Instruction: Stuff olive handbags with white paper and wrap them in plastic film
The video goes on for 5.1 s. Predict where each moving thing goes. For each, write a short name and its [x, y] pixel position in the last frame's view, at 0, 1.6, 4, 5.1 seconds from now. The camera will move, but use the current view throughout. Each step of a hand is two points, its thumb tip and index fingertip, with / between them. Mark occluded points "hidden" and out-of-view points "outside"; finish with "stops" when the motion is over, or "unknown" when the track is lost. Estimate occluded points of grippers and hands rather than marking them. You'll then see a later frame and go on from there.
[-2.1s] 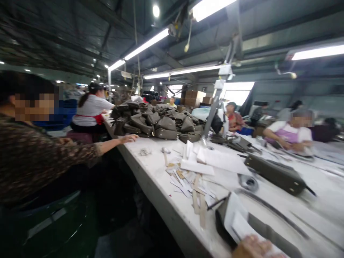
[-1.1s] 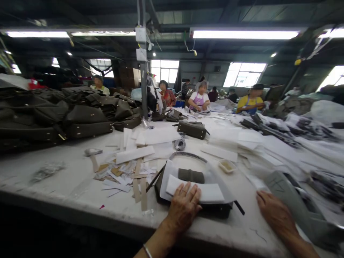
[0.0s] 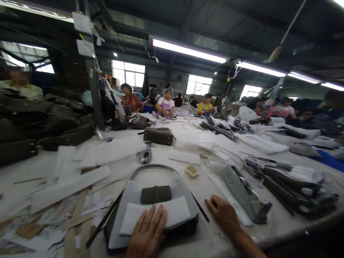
right hand: [207, 200]/[214, 209] [209, 205]/[214, 207] [191, 160]/[190, 159] unknown

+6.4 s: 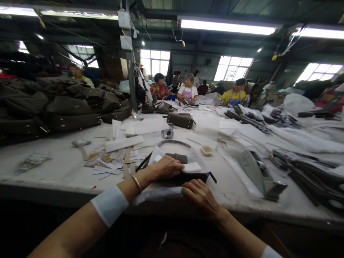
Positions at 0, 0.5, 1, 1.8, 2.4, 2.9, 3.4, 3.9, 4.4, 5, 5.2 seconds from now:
left hand: [178, 172]/[181, 170] [179, 175]/[184, 168] [173, 176]/[178, 167] [152, 169]/[145, 173] [152, 170]/[148, 169] [147, 168]/[141, 158] [156, 167]/[164, 161] [159, 170]/[165, 165] [171, 170]/[179, 165] [174, 172]/[181, 166] [175, 174]/[182, 167]
right hand: [186, 192]/[182, 193] [190, 181]/[186, 182] [188, 178]/[181, 169] [184, 182]/[180, 167] [183, 179]/[179, 169] [184, 177]/[179, 170] [185, 176]/[180, 170] [186, 173]/[180, 168] [185, 172]/[179, 166] [188, 174]/[185, 167] [189, 180]/[184, 164]

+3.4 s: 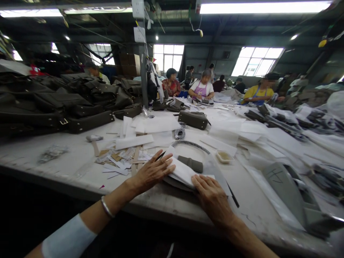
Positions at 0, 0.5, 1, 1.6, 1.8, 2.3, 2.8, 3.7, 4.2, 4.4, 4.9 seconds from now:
left hand: [166, 172]/[175, 166] [168, 174]/[175, 170] [182, 176]/[191, 171] [186, 179]/[194, 173] [187, 181]/[195, 174] [188, 182]/[195, 175] [188, 183]/[195, 175] [178, 152]/[175, 154] [186, 188]/[194, 179] [186, 189]/[193, 179] [188, 181]/[194, 173]
right hand: [198, 185]/[192, 178] [200, 182]/[192, 175] [198, 181]/[192, 173] [202, 183]/[197, 174] [203, 189]/[197, 171] [199, 157]/[201, 162] [200, 178]/[197, 166] [204, 186]/[191, 176] [201, 186]/[193, 177] [202, 187]/[193, 178] [195, 191]/[195, 173]

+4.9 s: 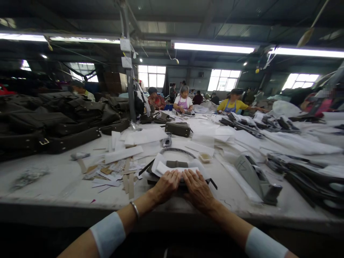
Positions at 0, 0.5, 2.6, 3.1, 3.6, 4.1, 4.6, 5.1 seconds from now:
olive handbag with white padding sheets: [176, 171] [174, 168] hidden hidden hidden [169, 161] [169, 161] [171, 165]
thin translucent wrapping strip: hidden hidden [229, 165] [232, 167] [235, 175] [199, 192] [197, 200] [194, 190]
right hand: [183, 190]/[182, 174] [186, 176]/[180, 171] [209, 158]/[208, 153] [233, 169]/[234, 172] [239, 179]/[240, 181] [204, 206]/[203, 205] [199, 183]/[199, 174] [196, 163]/[192, 162]

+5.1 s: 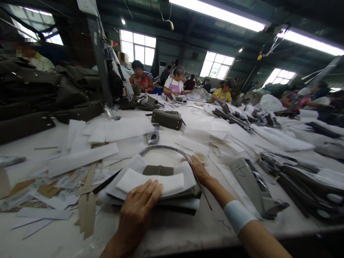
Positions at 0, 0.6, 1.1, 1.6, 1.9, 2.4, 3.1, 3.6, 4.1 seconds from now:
thin translucent wrapping strip: [184, 201] [174, 224] [182, 230] [180, 228] [180, 228] [180, 228] [180, 163] [182, 158] [183, 185]
left hand: [148, 198]/[162, 186] [151, 189]/[163, 180] [154, 200]/[167, 190] [164, 210]/[173, 196] [178, 215]/[174, 198] [184, 203]/[182, 195] [186, 206]/[181, 198] [185, 204]/[180, 198] [180, 200]/[184, 185]
right hand: [188, 167]/[183, 164] outside/[166, 253] outside [182, 191]/[176, 181] [182, 193]/[176, 182] [184, 192]/[177, 184] [177, 161]/[180, 160] [179, 161]/[180, 154] [182, 198]/[177, 199]

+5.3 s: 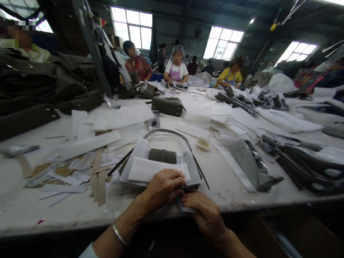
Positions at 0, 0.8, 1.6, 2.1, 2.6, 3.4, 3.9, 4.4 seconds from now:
thin translucent wrapping strip: [185, 176] [186, 176] [180, 166] [182, 163] [184, 167] [186, 170] stops
left hand: [184, 192]/[186, 186] [180, 190]/[186, 188] [181, 180]/[181, 184] [181, 177]/[182, 179] [188, 192]/[190, 181] [187, 188]/[189, 180] stops
right hand: [191, 208]/[184, 208] [186, 192]/[180, 193] [182, 169]/[182, 173] [183, 170]/[184, 174] [183, 171]/[184, 173] [257, 160]/[256, 161] unknown

